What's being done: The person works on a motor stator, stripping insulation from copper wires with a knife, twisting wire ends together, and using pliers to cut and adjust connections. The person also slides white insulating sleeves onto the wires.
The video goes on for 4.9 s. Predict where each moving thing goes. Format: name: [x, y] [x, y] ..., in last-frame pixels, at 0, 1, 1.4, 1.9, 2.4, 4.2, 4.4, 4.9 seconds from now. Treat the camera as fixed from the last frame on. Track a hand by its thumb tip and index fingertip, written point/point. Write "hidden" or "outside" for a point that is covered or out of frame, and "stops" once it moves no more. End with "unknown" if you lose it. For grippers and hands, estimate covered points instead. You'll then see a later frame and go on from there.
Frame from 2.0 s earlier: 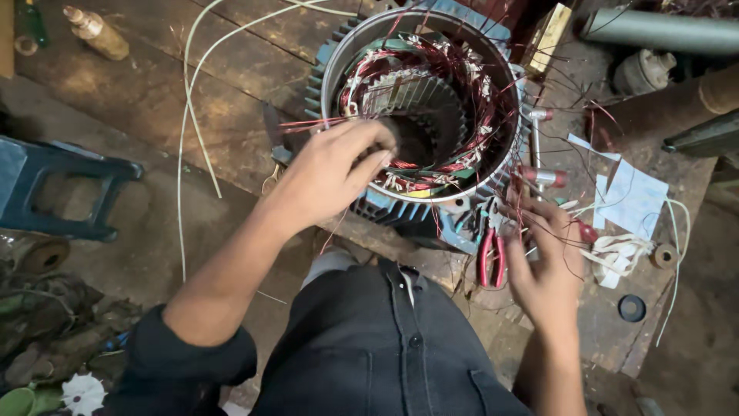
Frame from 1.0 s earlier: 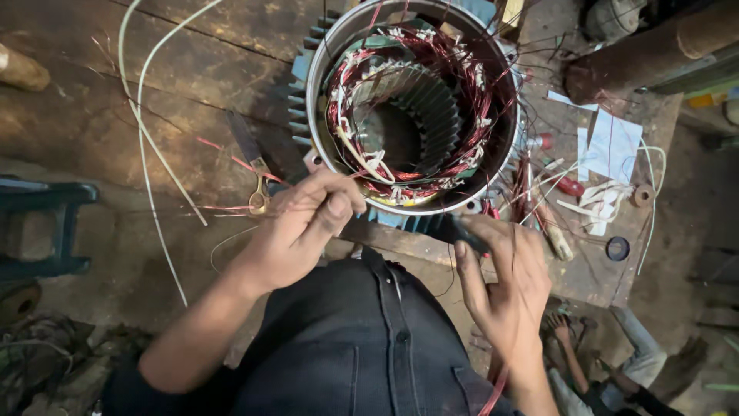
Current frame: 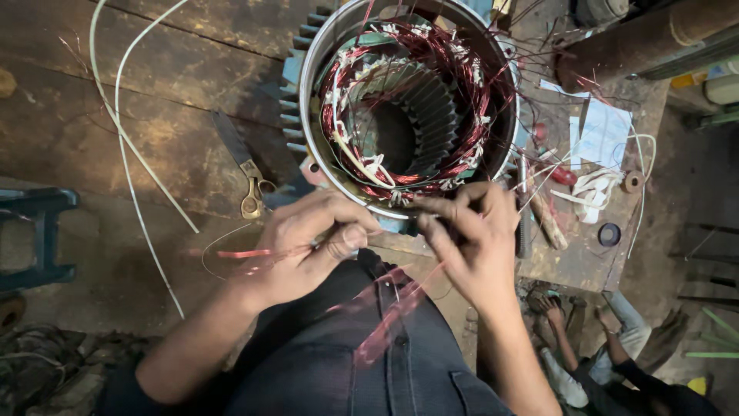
bunch of copper lead wires: [277, 251] [385, 302] [390, 308] [392, 309] [398, 300] [414, 288] stops
left hand: [363, 234]/[366, 222] [400, 222]/[401, 204] [400, 233]/[403, 207] [400, 233]/[404, 208] [400, 226]/[401, 206] unknown
right hand: [418, 223]/[428, 198] [469, 236]/[480, 213] [459, 257]/[477, 227] [496, 187]/[510, 155] [578, 160]/[602, 135] [495, 215]/[495, 200] [546, 171]/[537, 171] [520, 236]/[512, 213]

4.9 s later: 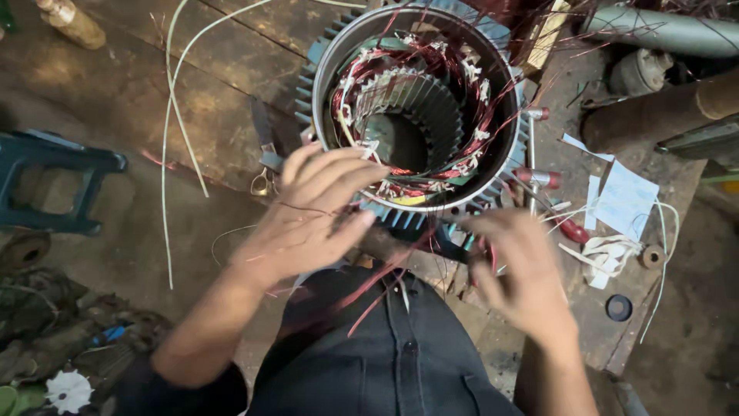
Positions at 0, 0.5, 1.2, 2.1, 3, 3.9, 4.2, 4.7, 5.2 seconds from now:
bunch of copper lead wires: [364, 287] [374, 300] [361, 281] [353, 288] [347, 288] [375, 306] [387, 260] [386, 242] [366, 239]
left hand: [369, 213]/[379, 168] [292, 143]/[322, 155] [362, 204]/[367, 178] [348, 244]/[342, 232] [393, 265]/[391, 242] [398, 325]/[410, 300] [391, 325]/[407, 309] [386, 327]/[392, 294] [375, 351]/[371, 302]
right hand: [479, 250]/[470, 219] [475, 256]/[471, 242] [458, 265]/[460, 248] [423, 256]/[419, 239] [446, 244]/[466, 228] [399, 254]/[394, 214] [410, 234]/[409, 201] [403, 232]/[409, 218] [376, 255]/[385, 216]

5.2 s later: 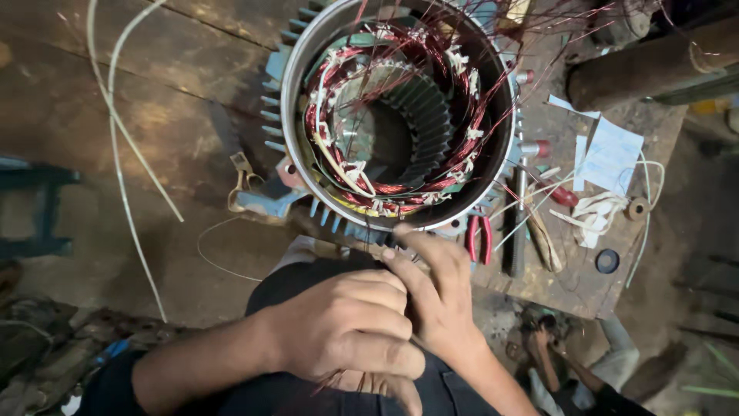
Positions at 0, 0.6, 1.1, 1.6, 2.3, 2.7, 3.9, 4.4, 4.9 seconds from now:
bunch of copper lead wires: [375, 266] [566, 105] [562, 109] [423, 104] [419, 125] [415, 113] stops
thin copper wire strands: hidden hidden hidden hidden hidden [305, 215] [238, 145] [248, 149] [269, 144]
left hand: [414, 412]/[402, 363] [629, 146]/[597, 104] [433, 150]/[440, 87] [410, 88]/[403, 25] [360, 122]/[353, 126] [141, 190]/[185, 204] [302, 166]/[308, 154] stops
right hand: [388, 284]/[394, 248] [444, 176]/[437, 164] [531, 133]/[519, 136] [421, 27]/[413, 30] [410, 72]/[413, 27] [479, 189]/[489, 167] [377, 270]/[392, 252] [426, 236]/[447, 217] [494, 203]/[512, 188]

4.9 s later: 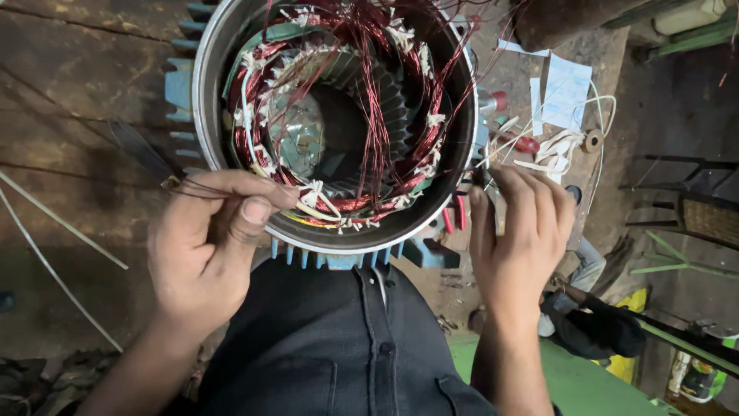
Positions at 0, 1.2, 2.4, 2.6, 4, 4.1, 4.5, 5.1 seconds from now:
thin copper wire strands: [214, 193] [183, 185] [396, 235] [397, 233] [336, 190] [337, 183] [337, 180] [395, 217]
left hand: [258, 205]/[262, 190] [233, 203]/[262, 181] [380, 241]/[373, 231] [385, 239]/[374, 226] [330, 183]/[324, 176] [331, 183]/[326, 175] [331, 185]/[327, 174] [359, 224]/[356, 209]
right hand: [474, 192]/[491, 175] [584, 318]/[595, 290] [418, 257]/[423, 238] [426, 252]/[430, 242] [402, 272]/[374, 232] [409, 269]/[384, 224] [413, 260]/[402, 205] [429, 261]/[429, 245]

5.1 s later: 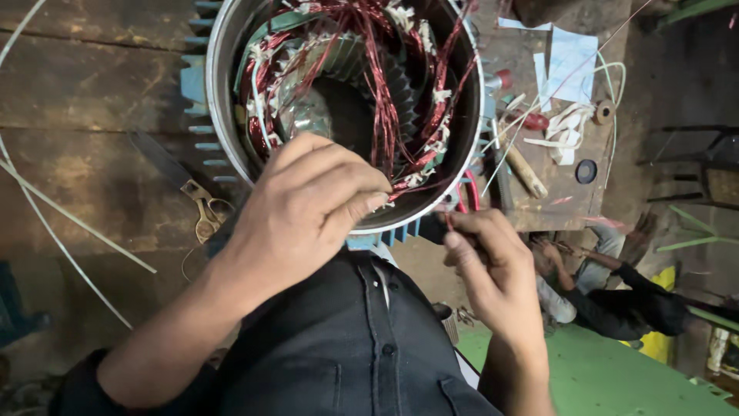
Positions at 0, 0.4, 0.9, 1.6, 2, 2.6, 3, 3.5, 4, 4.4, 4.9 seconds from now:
long white insulating sleeve: [613, 98] [613, 98] [613, 98] [613, 98] [613, 98] [579, 159] [612, 246] [509, 293] [543, 288] [666, 237] [713, 194]
thin copper wire strands: [416, 192] [426, 202] [412, 218] [285, 254] [305, 232] [361, 215] [372, 209] [378, 218] [340, 231] [309, 242] [309, 242]
left hand: [382, 198]/[378, 183] [420, 218]/[412, 209] [403, 260]/[388, 251] [351, 276]/[323, 255] [359, 278]/[349, 266] [361, 264]/[364, 250] [369, 266]/[372, 255] [373, 278]/[375, 263] [433, 303]/[443, 291] [499, 298]/[495, 288] [650, 268]/[643, 254]
right hand: [451, 236]/[450, 220] [436, 233]/[435, 219] [445, 231]/[442, 213] [527, 168]/[518, 155] [521, 166]/[519, 156] [521, 161]/[522, 157] [506, 247]/[511, 246] [407, 267]/[403, 244] [456, 324]/[468, 338] [475, 215]/[480, 208] [437, 174]/[466, 149]

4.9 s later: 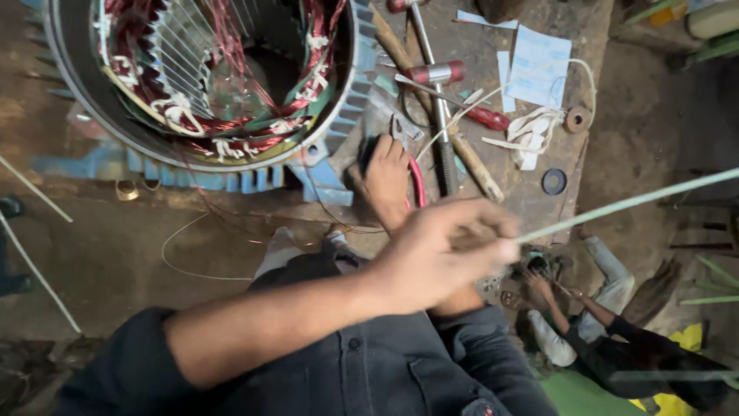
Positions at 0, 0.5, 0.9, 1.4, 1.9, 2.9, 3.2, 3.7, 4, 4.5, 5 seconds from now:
brass-handled scissors: [132, 183] [132, 183] [132, 183] [123, 170] [241, 188] [430, 218] [424, 164] stops
long white insulating sleeve: [647, 196] [544, 35] [529, 90] [459, 118] [481, 101] [532, 100] [539, 136] stops
short white sleeve piece: hidden hidden hidden hidden hidden hidden hidden [554, 238] [540, 234] [522, 225] [551, 205]
green-handled pliers: [377, 161] [384, 175] [389, 185] [387, 181] stops
thin copper wire strands: [214, 210] hidden hidden hidden hidden hidden hidden hidden [272, 161] [41, 214] [111, 205]
left hand: [509, 246]/[510, 233] [470, 146]/[462, 141] [465, 170]/[454, 159] [410, 202]/[409, 198] [425, 193]/[421, 187] [428, 182]/[422, 179] [473, 251]/[480, 244] [259, 209]/[258, 168] [169, 137]/[174, 131] outside outside
right hand: [343, 148]/[374, 124] [386, 193]/[401, 157] [302, 263]/[288, 245] [85, 225]/[75, 178] [297, 289]/[299, 288] [429, 241]/[439, 257] [453, 223]/[445, 212] [546, 265]/[516, 267] [528, 257]/[495, 258] [479, 236]/[460, 233] [550, 203]/[534, 197]

